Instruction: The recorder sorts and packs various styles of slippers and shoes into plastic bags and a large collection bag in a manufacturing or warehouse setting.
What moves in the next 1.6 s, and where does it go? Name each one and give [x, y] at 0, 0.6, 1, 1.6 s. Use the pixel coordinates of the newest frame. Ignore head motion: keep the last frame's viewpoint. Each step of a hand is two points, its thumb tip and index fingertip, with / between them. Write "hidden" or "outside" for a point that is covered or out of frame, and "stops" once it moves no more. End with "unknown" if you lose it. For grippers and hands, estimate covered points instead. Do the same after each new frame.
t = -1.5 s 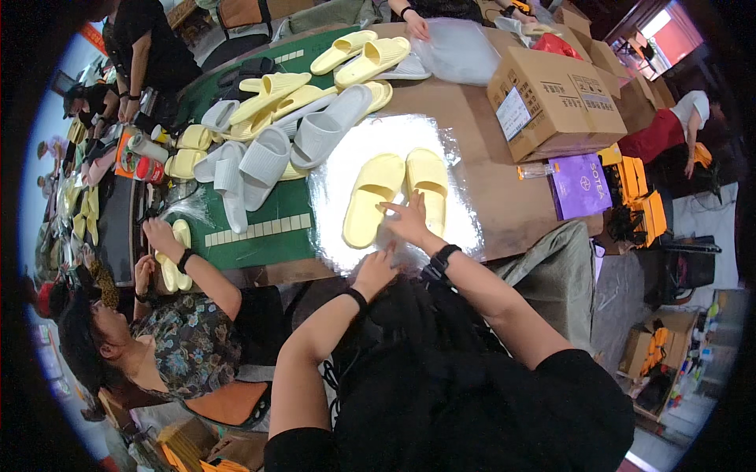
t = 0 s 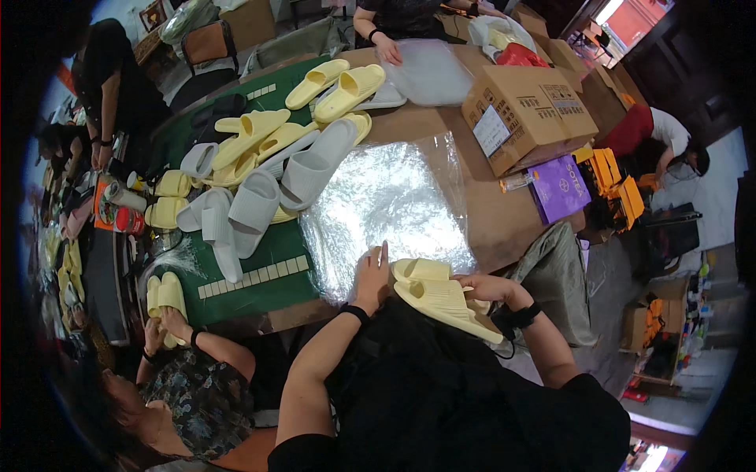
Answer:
pair of yellow slippers: [439, 297] [428, 301] [439, 254] [420, 228]
left hand: [383, 274]/[383, 244] [390, 257]/[393, 249] [400, 267]/[406, 254] [388, 257]/[380, 237]
right hand: [459, 299]/[445, 294] [446, 303]/[438, 295] [439, 273]/[440, 266] [420, 238]/[425, 231]

